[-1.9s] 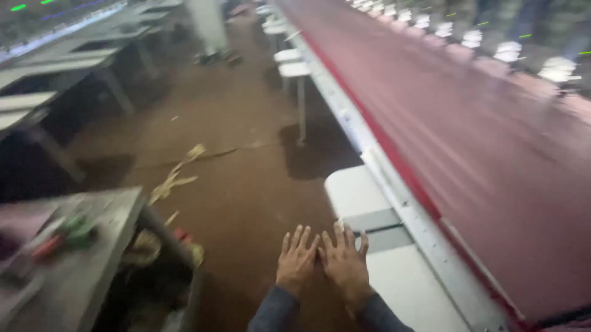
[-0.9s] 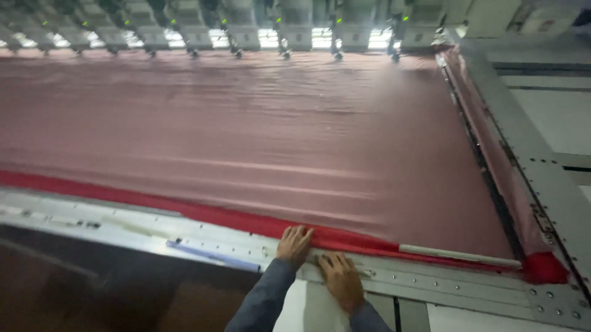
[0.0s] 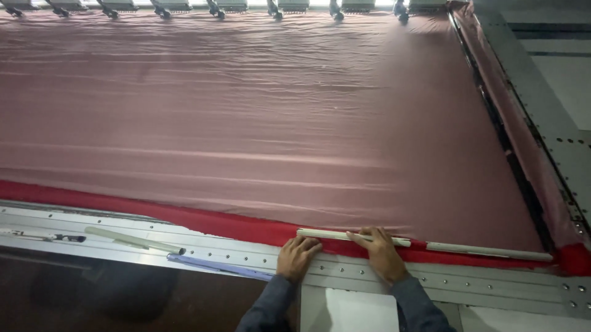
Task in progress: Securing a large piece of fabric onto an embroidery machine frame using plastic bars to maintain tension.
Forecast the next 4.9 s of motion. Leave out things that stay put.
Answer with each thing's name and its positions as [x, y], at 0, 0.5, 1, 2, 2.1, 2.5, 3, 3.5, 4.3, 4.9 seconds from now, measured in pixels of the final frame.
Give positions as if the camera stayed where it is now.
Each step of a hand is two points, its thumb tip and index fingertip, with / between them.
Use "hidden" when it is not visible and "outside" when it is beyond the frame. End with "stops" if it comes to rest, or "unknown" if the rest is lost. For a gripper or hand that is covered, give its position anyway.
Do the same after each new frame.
cream plastic clamp bar: [354, 237] [368, 239] [373, 241] [374, 245] [381, 242] stops
blue plastic clamp bar: [222, 267] [222, 267] [222, 267] [222, 267] [222, 267] [236, 261] [256, 216] [257, 225] stops
large pink fabric with red edge: [277, 129] [282, 124] [307, 120] [307, 120] [257, 130] [202, 125] [178, 120] [187, 112] [230, 110] [230, 110]
left hand: [313, 251]/[322, 244] [311, 251]/[321, 246] [357, 210]/[344, 188] [322, 240]/[325, 228] [287, 248]/[291, 235] [212, 227]/[223, 220] [198, 236]/[206, 229] [196, 234]/[200, 230] [245, 200]/[238, 181] [247, 203]/[239, 180]
right hand: [376, 245]/[350, 231] [391, 246]/[366, 231] [380, 248]/[367, 233] [379, 217]/[391, 200] [346, 219]/[355, 202] [203, 265]/[203, 252] [234, 215]/[227, 207] [254, 227]/[231, 215] [244, 217]/[247, 204] [251, 202]/[280, 183]

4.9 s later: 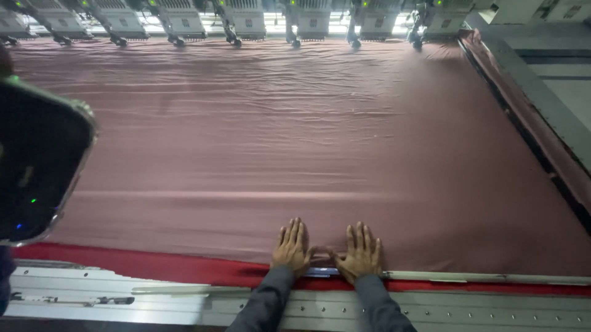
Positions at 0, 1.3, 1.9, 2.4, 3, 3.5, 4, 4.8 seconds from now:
blue plastic clamp bar: [326, 272] [350, 272] stops
cream plastic clamp bar: [189, 290] [189, 290] [231, 268] [224, 253] [214, 268] [213, 269] [211, 269] [204, 272]
large pink fabric with red edge: [295, 152] [206, 162] [165, 159] [153, 156] [152, 157] [191, 154] stops
left hand: [315, 248]/[302, 222] [203, 289]/[210, 268] [170, 289]/[177, 256] [167, 281]/[176, 274] [161, 282]/[170, 275] [210, 242]/[202, 222] [209, 241]/[198, 221] [206, 244]/[204, 224]
right hand: [329, 249]/[350, 225] [225, 294]/[228, 270] [233, 274]/[217, 265] [225, 256]/[203, 247] [221, 271]/[195, 265] [209, 281]/[193, 270] [219, 245]/[232, 227] [229, 237]/[240, 225]

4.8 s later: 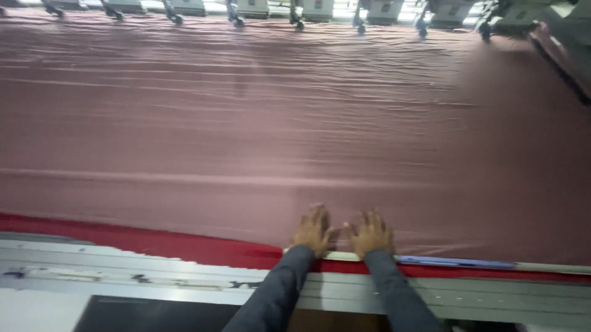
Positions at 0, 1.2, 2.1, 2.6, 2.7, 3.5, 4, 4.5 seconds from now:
chipped white clamp bar: [199, 281] [246, 225] [234, 245] [231, 247] [230, 245] [228, 244] [232, 245] [240, 246]
large pink fabric with red edge: [295, 138] [150, 134] [103, 123] [108, 106] [108, 106] [108, 106] [108, 106] [29, 113]
left hand: [334, 228]/[323, 208] [170, 249]/[181, 239] [163, 257]/[165, 251] [219, 222]/[211, 201] [218, 221]/[207, 198] [217, 216]/[203, 194] [215, 226]/[216, 205] [126, 263]/[147, 235]
right hand: [349, 222]/[359, 210] [224, 222]/[226, 214] [235, 248]/[205, 237] [213, 249]/[204, 241] [214, 247]/[202, 239] [231, 212]/[254, 199] [236, 219]/[253, 205] [158, 228]/[167, 215]

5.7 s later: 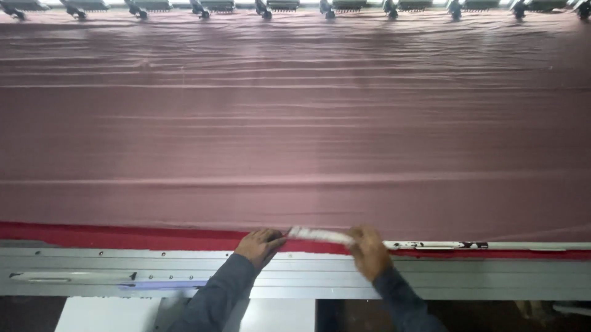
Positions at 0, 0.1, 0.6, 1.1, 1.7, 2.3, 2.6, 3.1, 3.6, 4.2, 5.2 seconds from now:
chipped white clamp bar: [340, 238] [348, 227] [319, 241] [319, 242] [319, 241] [324, 242] [325, 244] [330, 244] [343, 242] stops
blue plastic clamp bar: [171, 285] [171, 285] [171, 285] [171, 285] [171, 285] [171, 285] [171, 285] [171, 285] [210, 282] [217, 236] [231, 237]
large pink fabric with red edge: [295, 129] [288, 127] [269, 128] [277, 127] [298, 127] [298, 127] [298, 127] [298, 127] [186, 131] [155, 130] [182, 128]
left hand: [280, 248]/[286, 239] [276, 252]/[286, 242] [271, 254]/[276, 249] [274, 253]/[272, 256] [312, 221]/[296, 196] [312, 221]/[298, 197] [311, 224]/[297, 196] [299, 244]/[305, 220] [177, 244]/[185, 238] [158, 251]/[163, 251] [201, 215]/[190, 194]
right hand: [350, 244]/[344, 231] [353, 231]/[348, 223] [330, 245]/[311, 236] [338, 248]/[313, 235] [332, 249]/[317, 236] [325, 215]/[341, 195] [327, 213]/[344, 196] [333, 215]/[346, 200] [172, 301]/[168, 279] [192, 239]/[180, 232] [223, 210]/[234, 192]

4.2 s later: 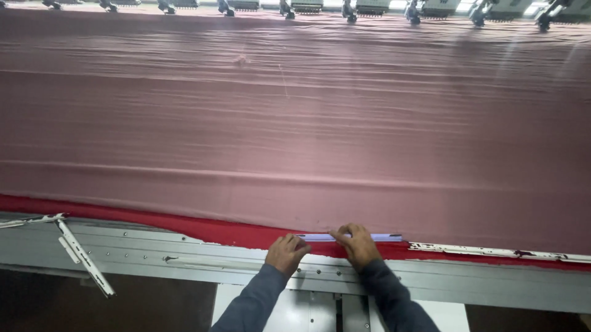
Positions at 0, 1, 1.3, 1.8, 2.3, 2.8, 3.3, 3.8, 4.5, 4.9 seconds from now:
blue plastic clamp bar: [351, 238] [361, 242] [354, 242] [353, 245] [369, 246] stops
cream plastic clamp bar: [217, 264] [217, 264] [217, 264] [217, 264] [228, 264] [263, 224] [232, 230] [234, 231] [233, 231] [237, 234]
large pink fabric with red edge: [295, 129] [306, 128] [306, 128] [306, 128] [238, 123] [212, 122] [159, 117] [162, 112] stops
left hand: [300, 249]/[309, 249] [340, 216]/[320, 194] [340, 218]/[323, 194] [303, 238]/[310, 226] [226, 241]/[236, 226] [192, 231]/[198, 228] [177, 239]/[179, 242] [203, 211]/[208, 205] [230, 211]/[221, 189] [230, 226]/[238, 207]
right hand: [340, 239]/[328, 231] [358, 212]/[363, 194] [358, 215]/[373, 194] [361, 215]/[369, 200] [210, 280]/[220, 253] [262, 227]/[261, 217] [231, 230]/[222, 223] [238, 231]/[229, 224] [232, 202]/[255, 186] [246, 205]/[262, 188]

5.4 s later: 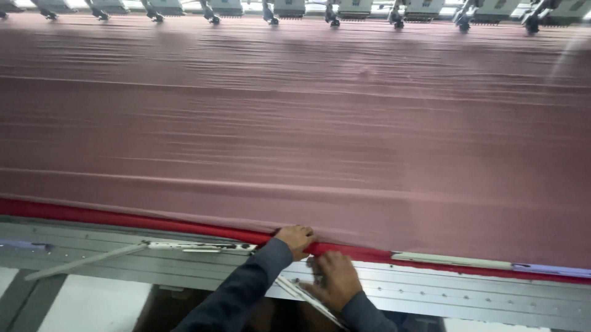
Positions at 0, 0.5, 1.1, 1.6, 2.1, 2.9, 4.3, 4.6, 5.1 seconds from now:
chipped white clamp bar: [303, 293] [344, 263] [328, 247] [332, 250] stops
chipped white clamp bar: [200, 246] [200, 246] [200, 246] [200, 246] [200, 246] [200, 246] [229, 232] [226, 236] [229, 240]
large pink fabric with red edge: [295, 134] [272, 132] [266, 128] [292, 128] [292, 128] [238, 132] [171, 123] [171, 125] [198, 126]
left hand: [311, 255]/[316, 239] [269, 244]/[277, 240] [263, 248]/[266, 246] [318, 224]/[314, 204] [320, 225]/[312, 200] [263, 230]/[268, 228] [160, 238]/[166, 237] [157, 240]/[161, 237] [219, 216]/[213, 196]
right hand: [299, 285]/[313, 266] [340, 268]/[336, 255] [321, 247]/[307, 240] [321, 250]/[314, 242] [332, 223]/[345, 199] [277, 224]/[273, 213] [227, 238]/[209, 227] [219, 248]/[206, 230] [215, 243]/[210, 233]

